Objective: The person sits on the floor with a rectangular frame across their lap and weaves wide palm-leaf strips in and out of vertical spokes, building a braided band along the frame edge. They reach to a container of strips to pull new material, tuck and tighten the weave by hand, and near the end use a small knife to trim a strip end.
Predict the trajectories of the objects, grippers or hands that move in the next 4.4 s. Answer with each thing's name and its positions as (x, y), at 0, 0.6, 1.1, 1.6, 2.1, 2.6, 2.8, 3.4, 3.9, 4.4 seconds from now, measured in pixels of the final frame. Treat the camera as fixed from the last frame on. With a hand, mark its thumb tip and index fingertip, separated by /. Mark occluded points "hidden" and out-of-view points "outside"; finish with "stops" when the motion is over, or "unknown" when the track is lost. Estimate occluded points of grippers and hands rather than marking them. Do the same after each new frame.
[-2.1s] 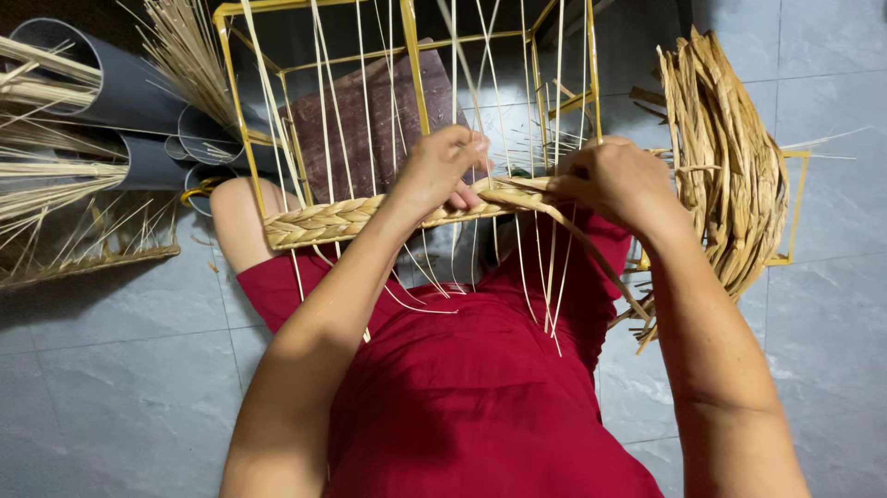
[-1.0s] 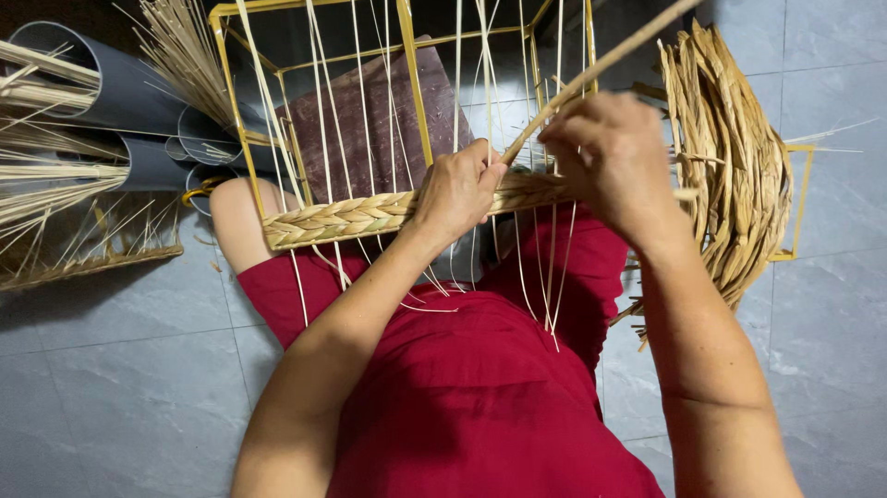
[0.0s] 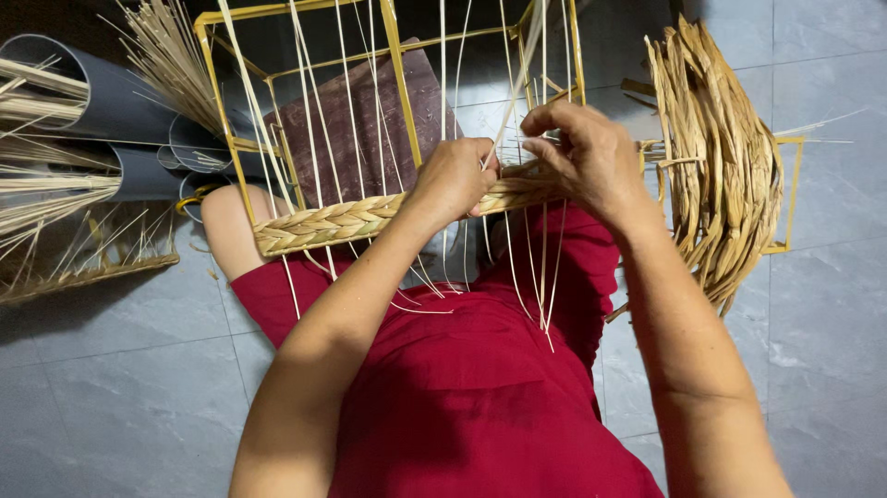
dried leaf weaving strip: (534, 166) (581, 209) (574, 204) (569, 195) (592, 139) (597, 79) (594, 57) (607, 114) (579, 175) (579, 181)
left hand: (490, 172)/(492, 175) (474, 144)/(480, 153) (451, 166)/(439, 176) (500, 169)/(487, 137) (519, 172)/(514, 176) (516, 166)/(512, 164) (517, 171)/(510, 165) (511, 169)/(507, 167) (515, 149)/(513, 161) (500, 139)/(499, 129)
right hand: (525, 143)/(533, 127) (557, 180)/(585, 184) (560, 180)/(597, 188) (551, 219)/(563, 187) (620, 119)/(623, 107) (541, 148)/(542, 143) (530, 148)/(530, 135) (596, 124)/(583, 128) (583, 169)/(594, 161) (596, 164)/(607, 157)

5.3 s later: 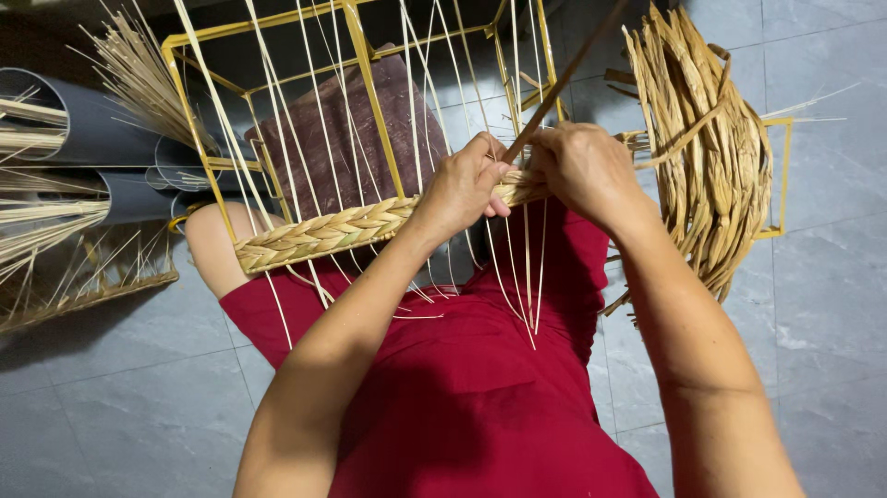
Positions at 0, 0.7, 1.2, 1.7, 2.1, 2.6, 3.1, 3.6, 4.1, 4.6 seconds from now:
dried leaf weaving strip: (561, 83) (585, 149) (574, 173) (577, 172) (581, 173) (667, 124) (601, 61) (621, 75) (682, 99) (639, 146)
left hand: (505, 164)/(501, 163) (517, 168)/(521, 162) (504, 147)/(513, 160) (482, 128)/(479, 133) (519, 151)/(511, 147) (539, 167)/(535, 169) (530, 159)/(526, 157) (524, 149)/(519, 153) (539, 161)/(547, 151) (524, 129)/(530, 142)
right hand: (535, 152)/(532, 144) (564, 144)/(574, 129) (597, 159)/(604, 147) (600, 172)/(604, 159) (574, 191)/(582, 180) (695, 106)/(712, 92) (550, 140)/(542, 130) (612, 103)/(591, 108) (595, 141)/(602, 121) (594, 175)/(599, 168)

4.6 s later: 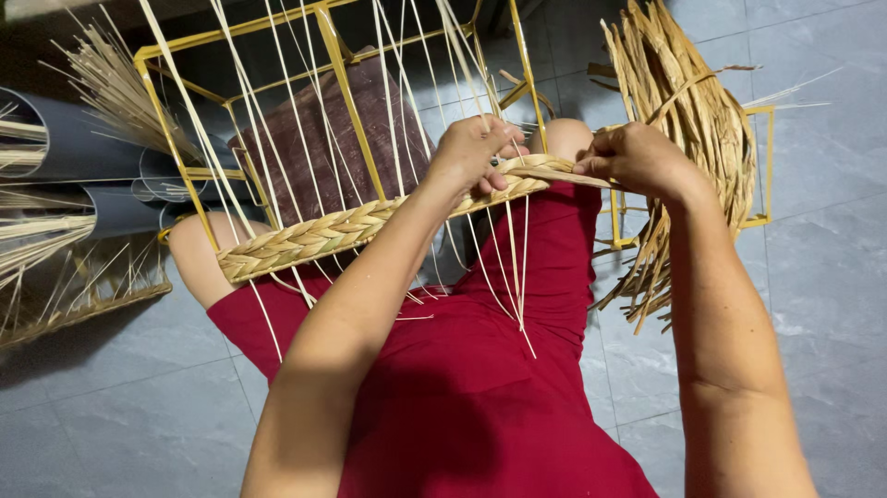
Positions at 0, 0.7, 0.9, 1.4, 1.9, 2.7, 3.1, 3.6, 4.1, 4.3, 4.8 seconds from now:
yellow wire basket frame with braided band: (363, 134) (362, 134) (363, 132) (361, 133) (365, 129) (390, 108) stops
dried leaf weaving strip: (624, 138) (560, 136) (534, 93) (551, 91) (588, 137) (608, 116) stops
single thin pale reed: hidden hidden hidden hidden hidden hidden hidden (86, 128) outside (23, 375) (192, 321)
left hand: (508, 126)/(516, 139) (537, 150)/(530, 152) (536, 148)/(523, 156) (536, 153)/(527, 160) (527, 126)/(538, 127) (147, 174)/(148, 163) (119, 95)/(101, 84) (54, 92)/(54, 103) outside outside outside/(2, 422)
right hand: (581, 169)/(586, 162) (570, 122)/(580, 113) (543, 122)/(530, 110) (549, 121)/(535, 109) (608, 122)/(623, 100) (677, 151)/(671, 151) (697, 133)/(687, 126) (683, 130)/(675, 122) (546, 157)/(533, 150) (432, 229)/(408, 219) (416, 189)/(398, 184)

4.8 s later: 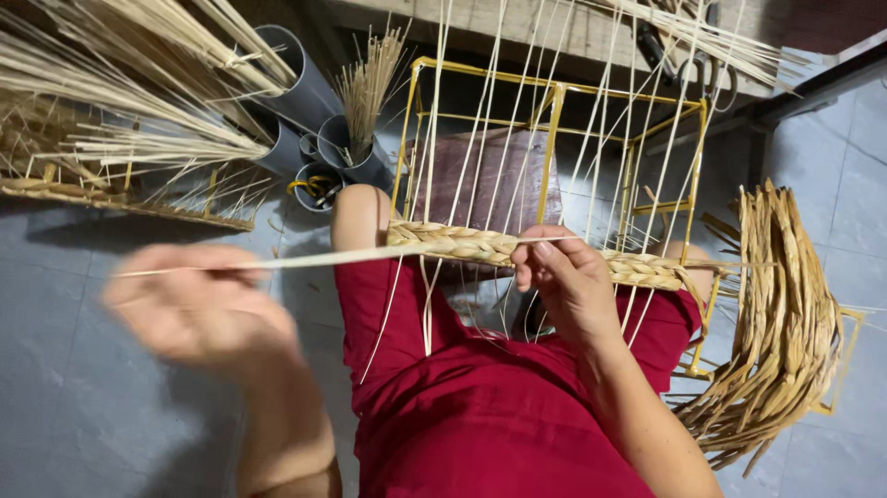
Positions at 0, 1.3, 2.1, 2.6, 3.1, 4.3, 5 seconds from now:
bundle of short thin reeds: (367, 94) (367, 94) (367, 94) (384, 74) (297, 105) (329, 123) (321, 122)
bundle of long thin reeds: (166, 145) (166, 145) (166, 145) (166, 145) (166, 145) (166, 145) (156, 99)
single thin pale reed: (340, 257) (246, 56) (282, 95) hidden hidden hidden hidden
left hand: (169, 271)/(178, 259) (218, 76)/(214, 65) (259, 74)/(262, 70) (393, 87)/(362, 45) (306, 79)/(292, 80) (344, 111)/(319, 101) (190, 91)/(191, 90)
right hand: (545, 245)/(530, 235) (603, 273)/(592, 263) (598, 273)/(584, 264) (589, 273)/(577, 265) (586, 273)/(574, 265) (591, 261)/(579, 254) (589, 262)/(576, 254)

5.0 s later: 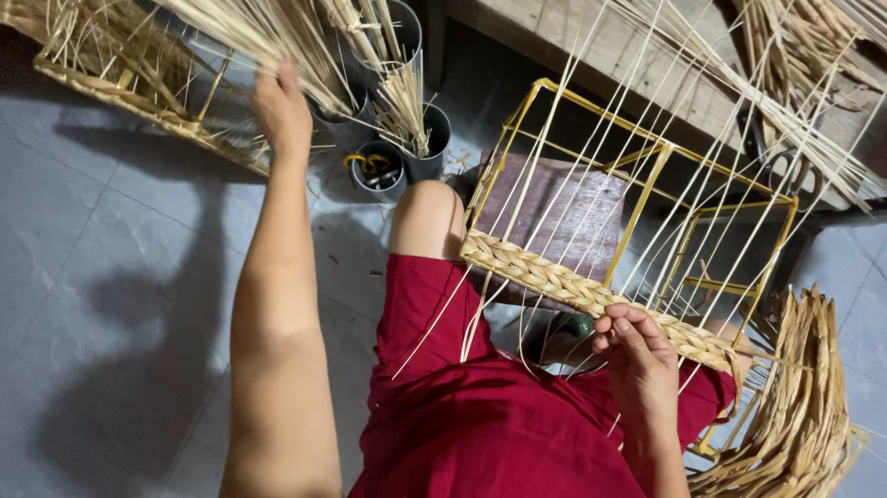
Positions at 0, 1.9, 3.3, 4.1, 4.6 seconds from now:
bundle of short thin reeds: (405, 111) (405, 111) (405, 111) (405, 111) (428, 89)
bundle of long thin reeds: (249, 35) hidden (557, 37) (548, 36) (507, 33)
right hand: (623, 322)/(612, 309) (560, 288)/(546, 279) (534, 51)/(530, 55) (516, 59)/(515, 59) (466, 83)/(465, 73)

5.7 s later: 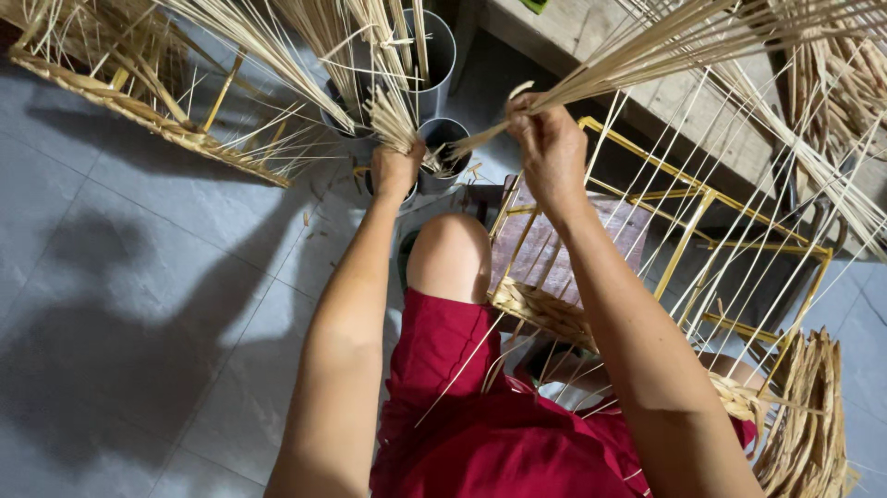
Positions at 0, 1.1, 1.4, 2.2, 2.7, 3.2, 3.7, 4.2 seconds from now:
bundle of short thin reeds: (394, 122) (423, 116) (421, 127) stops
bundle of long thin reeds: (589, 80) (491, 72) stops
single thin pale reed: hidden hidden hidden hidden hidden (419, 30) (490, 94) (330, 376)
left hand: (432, 121)/(415, 127) (441, 132)/(417, 94) (401, 136)/(383, 120) (424, 95)/(415, 93) (431, 51)/(419, 44) (432, 25)/(421, 27) (495, 94)/(490, 77) outside/(34, 392)
right hand: (509, 106)/(509, 98) (467, 92)/(491, 59) (489, 100)/(507, 62) (471, 164)/(459, 152) (465, 169)/(450, 162) (465, 173)/(451, 165) (449, 154)/(454, 111) (554, 207)/(551, 195)

